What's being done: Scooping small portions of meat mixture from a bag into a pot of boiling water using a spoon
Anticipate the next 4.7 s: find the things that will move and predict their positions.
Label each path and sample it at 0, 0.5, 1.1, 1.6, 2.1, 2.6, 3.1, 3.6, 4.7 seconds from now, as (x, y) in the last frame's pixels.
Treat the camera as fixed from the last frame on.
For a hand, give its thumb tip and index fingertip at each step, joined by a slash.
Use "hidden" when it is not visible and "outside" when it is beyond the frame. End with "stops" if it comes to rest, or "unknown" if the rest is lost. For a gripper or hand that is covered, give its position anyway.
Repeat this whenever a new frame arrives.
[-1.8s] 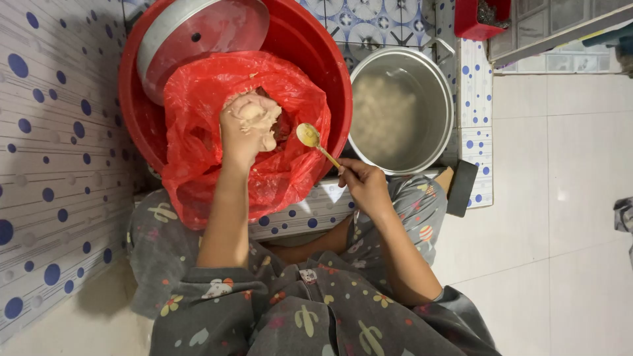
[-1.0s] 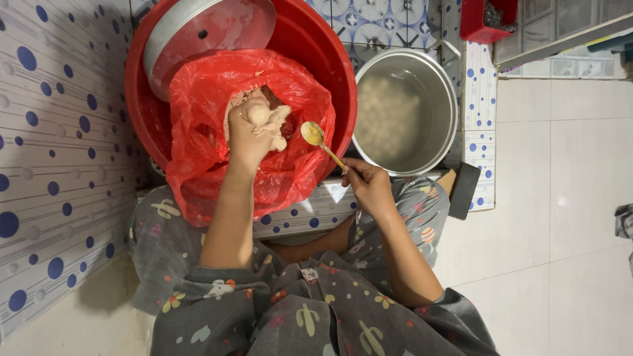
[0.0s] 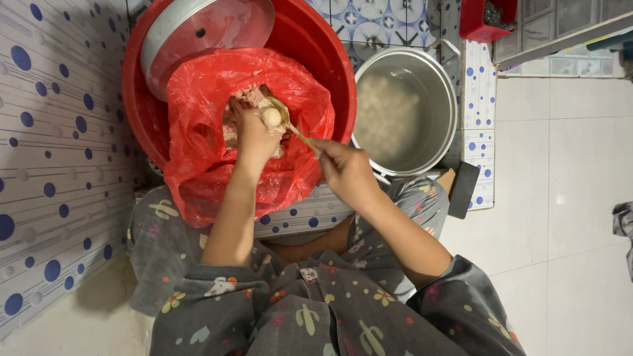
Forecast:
gold metal spoon: (294, 130) (384, 123) (315, 147) (351, 117) (378, 132) (390, 127) (356, 110) (315, 113) (382, 129)
handful of meat paste: (265, 124) (261, 118) (275, 128) (263, 116) (260, 116) (253, 114) (261, 118) stops
small raw meatball: (271, 118) (374, 106) hidden hidden hidden hidden hidden hidden hidden
small raw meatball: hidden hidden hidden hidden hidden hidden hidden (261, 109) (372, 114)
left hand: (283, 126)/(279, 122) (274, 117)/(267, 123) (292, 109)/(279, 105) (278, 110)/(274, 105) (263, 98)/(273, 109) (270, 108)/(264, 114) (273, 116)/(275, 114) (283, 114)/(278, 105) (276, 118)/(267, 123)
right hand: (322, 155)/(309, 145) (394, 143)/(391, 136) (340, 167)/(331, 158) (379, 143)/(371, 138) (389, 142)/(384, 139) (402, 147)/(398, 141) (375, 139)/(370, 129) (345, 146)/(333, 133) (393, 145)/(389, 139)

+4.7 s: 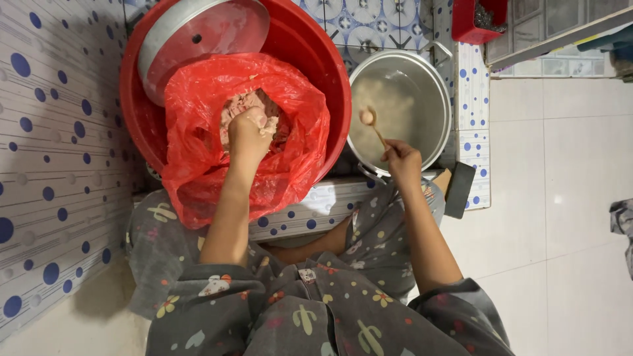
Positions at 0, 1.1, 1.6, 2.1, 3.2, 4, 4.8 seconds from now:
gold metal spoon: (377, 132) (309, 142) (332, 131) (331, 130) (308, 121) (297, 119) (363, 129)
handful of meat paste: (260, 123) (239, 119) (254, 121) (263, 126) stops
small raw meatball: hidden hidden hidden hidden (260, 123) (267, 126) (349, 110)
left hand: (272, 122)/(263, 127) (247, 98)/(238, 98) (274, 117)/(270, 116) (272, 116)/(268, 127) (286, 125)/(278, 105) (292, 134)/(287, 120) (279, 128)/(272, 134)
right hand: (388, 147)/(385, 141) (341, 160)/(330, 154) (355, 153)/(350, 146) (355, 152)/(349, 145) (336, 154)/(325, 141) (334, 155)/(320, 141) (380, 148)/(376, 142)

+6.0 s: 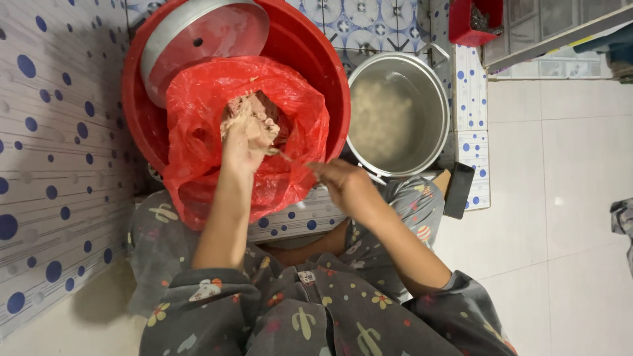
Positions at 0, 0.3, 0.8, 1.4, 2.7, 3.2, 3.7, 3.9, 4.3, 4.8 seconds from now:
gold metal spoon: (283, 156) (282, 141) (327, 122) (327, 123) (296, 122) (303, 146) (381, 130) (337, 124) (294, 151) (293, 151)
handful of meat paste: (252, 129) (260, 127) (260, 123) (262, 127) (269, 132) (263, 136) (259, 129) (264, 126) (259, 128) (260, 130)
small raw meatball: hidden hidden hidden (258, 122) (265, 125) (287, 132) hidden hidden hidden hidden
left hand: (245, 111)/(252, 122) (250, 104)/(260, 112) (275, 118)/(265, 118) (284, 123)/(271, 134) (292, 136)/(281, 129) (283, 150)/(279, 139) (271, 128)/(261, 133) (277, 120)/(265, 120) (268, 135)/(259, 116) (276, 131)/(266, 121)
right hand: (319, 177)/(304, 169) (315, 167)/(302, 153) (348, 152)/(342, 139) (348, 151)/(343, 139) (329, 156)/(315, 143) (334, 168)/(325, 159) (391, 147)/(388, 140) (361, 156)/(354, 144) (318, 177)/(308, 167) (320, 174)/(312, 163)

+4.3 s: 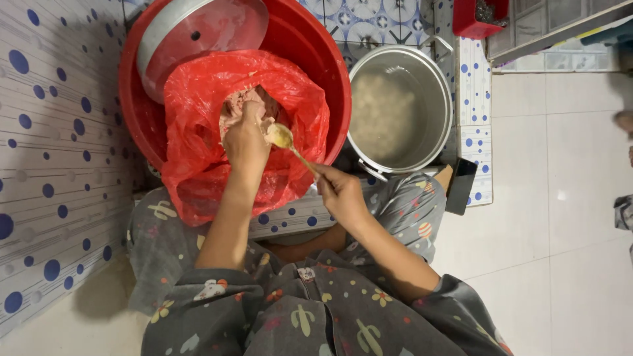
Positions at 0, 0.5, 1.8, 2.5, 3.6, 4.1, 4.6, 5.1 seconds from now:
gold metal spoon: (294, 150) (293, 150) (285, 162) (275, 167) (267, 101) (288, 157) (310, 134) (274, 152)
handful of meat paste: (259, 127) (260, 128) (254, 137) (246, 129) (260, 132) (228, 127) (240, 128) (243, 134)
left hand: (268, 133)/(259, 114) (276, 129)/(267, 119) (246, 100)/(244, 125) (222, 98)/(236, 115) (246, 97)/(259, 125) (202, 100)/(214, 118) (217, 95)/(226, 113) (221, 100)/(229, 123)
right hand: (319, 176)/(309, 166) (321, 173)/(312, 162) (306, 181)/(299, 174) (304, 195)/(291, 183) (278, 139)/(274, 134) (309, 177)/(303, 163) (325, 159)/(323, 154) (296, 189)/(287, 171)

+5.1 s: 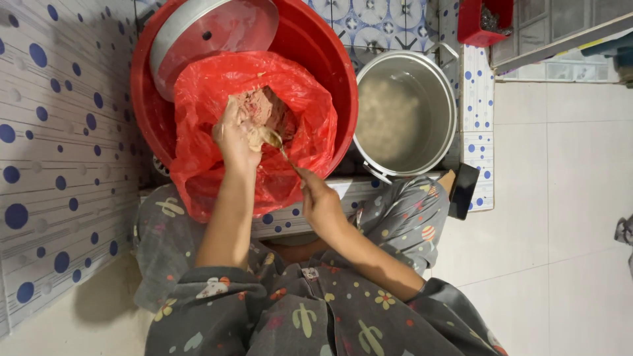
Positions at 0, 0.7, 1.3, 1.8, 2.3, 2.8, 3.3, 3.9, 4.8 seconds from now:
gold metal spoon: (282, 151) (274, 161) (285, 138) (336, 117) (342, 122) (340, 122) (318, 128) (313, 146) (404, 130)
handful of meat paste: (252, 133) (251, 126) (269, 124) (268, 118) (275, 126) (277, 123) (280, 128) (269, 132) (258, 108)
small raw meatball: hidden hidden hidden hidden hidden (278, 120) (282, 124) (295, 129) hidden
left hand: (232, 98)/(240, 121) (233, 89)/(250, 94) (251, 106)/(267, 113) (295, 117)/(284, 114) (290, 114)/(290, 116) (306, 126)/(290, 124) (307, 130)/(296, 126) (286, 142)/(283, 138) (271, 134)/(267, 110)
right hand: (303, 188)/(294, 170) (315, 189)/(302, 177) (324, 162)/(308, 148) (359, 153)/(348, 136) (366, 156)/(357, 142) (363, 156)/(356, 142) (344, 160)/(334, 146) (339, 170)/(329, 160) (413, 150)/(410, 145)

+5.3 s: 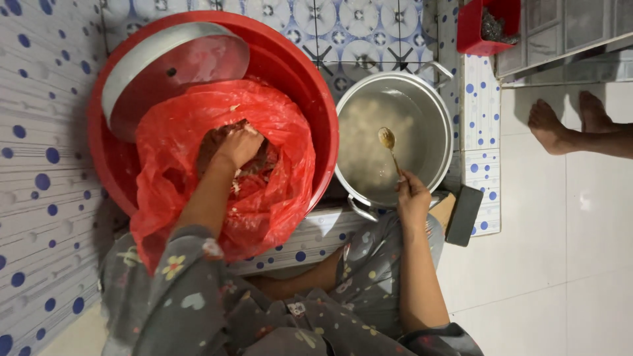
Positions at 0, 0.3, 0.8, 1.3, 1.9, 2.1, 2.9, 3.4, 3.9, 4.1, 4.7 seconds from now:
gold metal spoon: (393, 154) (391, 152) (392, 148) (390, 149) (392, 147) (394, 147) (348, 172) (339, 178) stops
handful of meat paste: (248, 133) (252, 137) (260, 145) (263, 160) (232, 157) (222, 160) (213, 192) (216, 190) (213, 186) stops
left hand: (257, 140)/(253, 140) (262, 148)/(259, 147) (270, 158)/(272, 157) (289, 158)/(283, 160) (253, 163)/(242, 151) (216, 162)/(218, 162) (238, 183)/(231, 171) (224, 183)/(204, 183) (233, 174)/(223, 183) (238, 190)/(217, 184) (233, 180)/(218, 183)
right hand: (403, 178)/(400, 171) (403, 177)/(400, 169) (402, 174)/(400, 165) (399, 173)/(396, 166) (400, 170)/(398, 164) (402, 170)/(400, 163) (363, 203)/(360, 193) (357, 210)/(354, 201) stops

